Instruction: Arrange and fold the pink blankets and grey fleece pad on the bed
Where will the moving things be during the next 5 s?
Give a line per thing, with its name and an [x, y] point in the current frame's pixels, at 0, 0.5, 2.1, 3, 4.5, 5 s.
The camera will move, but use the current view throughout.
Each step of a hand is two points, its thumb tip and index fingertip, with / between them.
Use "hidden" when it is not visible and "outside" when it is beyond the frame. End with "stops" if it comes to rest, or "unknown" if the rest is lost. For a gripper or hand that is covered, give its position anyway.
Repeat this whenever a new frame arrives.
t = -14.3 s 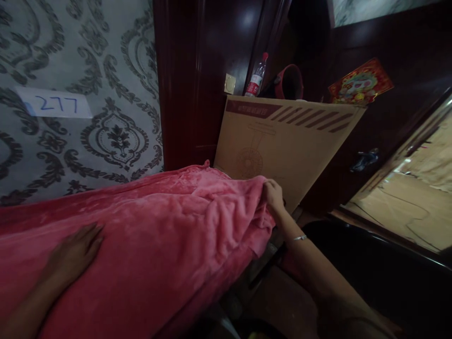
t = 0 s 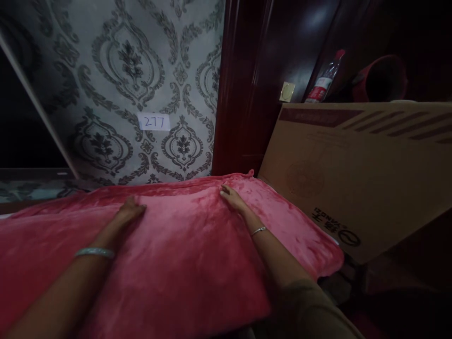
pink fleece blanket: [159, 264] [166, 249] [162, 263] [128, 287] [112, 294] [93, 304]
left hand: [146, 206]/[132, 198] [142, 207]/[129, 199] [136, 208]/[127, 195] [137, 220]/[124, 207] unknown
right hand: [217, 192]/[217, 185] [207, 191]/[214, 194] [222, 208]/[223, 202] [198, 278]/[191, 253] outside/[96, 320] [115, 308]/[116, 272]

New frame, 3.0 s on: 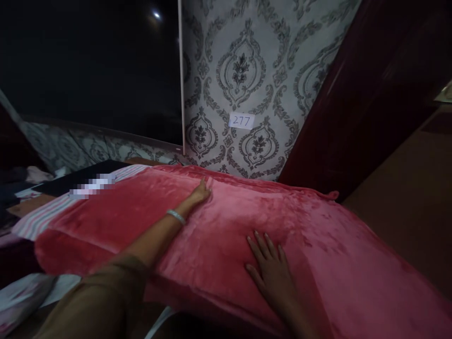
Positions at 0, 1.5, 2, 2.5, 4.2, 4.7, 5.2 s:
pink fleece blanket: [198, 235] [186, 234] [186, 231] [212, 230] [219, 234] [217, 236] [224, 235]
left hand: [211, 191]/[204, 179] [74, 227]/[53, 224] [149, 182]/[148, 168] [212, 270]/[231, 260] [247, 306]/[255, 301] [256, 322]/[278, 320] [232, 194]/[234, 185]
right hand: [249, 263]/[247, 239] [188, 272]/[183, 243] [198, 242]/[198, 220] [247, 206]/[235, 208] [265, 200]/[269, 189] [269, 195]/[270, 193] [236, 202]/[239, 187]

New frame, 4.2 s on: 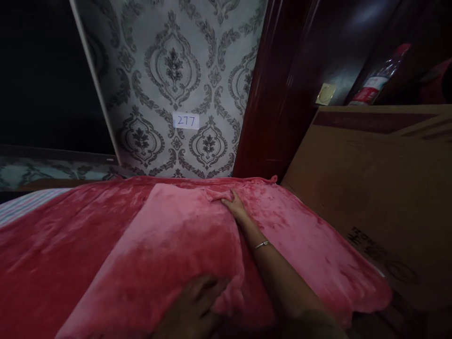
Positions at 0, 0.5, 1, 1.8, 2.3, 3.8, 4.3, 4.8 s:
pink fleece blanket: [177, 254] [173, 258] [182, 253] [185, 254] [189, 250] [179, 253] [176, 252] [181, 252]
left hand: [215, 325]/[221, 315] outside/[243, 325] [186, 203]/[188, 193] [178, 202]/[172, 194] [196, 201]/[190, 192] [136, 236]/[136, 221] [190, 289]/[196, 254] [145, 242]/[156, 216]
right hand: [221, 201]/[224, 189] [224, 194]/[225, 192] [191, 211]/[193, 194] [213, 205]/[218, 195] [208, 204]/[212, 194] [205, 232]/[206, 216] [198, 281]/[206, 242] [218, 232]/[214, 210]

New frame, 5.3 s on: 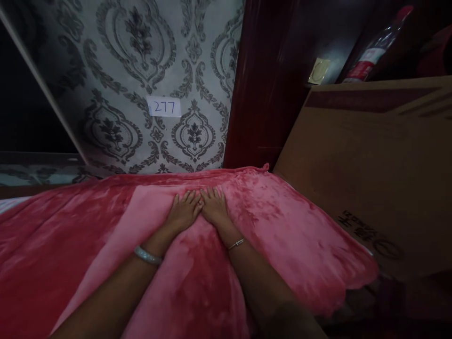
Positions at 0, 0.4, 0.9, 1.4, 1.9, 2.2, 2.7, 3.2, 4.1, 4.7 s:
left hand: [200, 206]/[200, 196] [164, 197]/[159, 190] [165, 195]/[160, 184] [189, 207]/[188, 194] unknown
right hand: [202, 201]/[200, 191] [199, 201]/[200, 191] [200, 201]/[199, 190] [216, 197]/[219, 187] [221, 195]/[219, 184] [219, 193]/[224, 183] [228, 233]/[230, 206] [204, 208]/[202, 193] [205, 213]/[203, 201] [232, 234]/[229, 216]

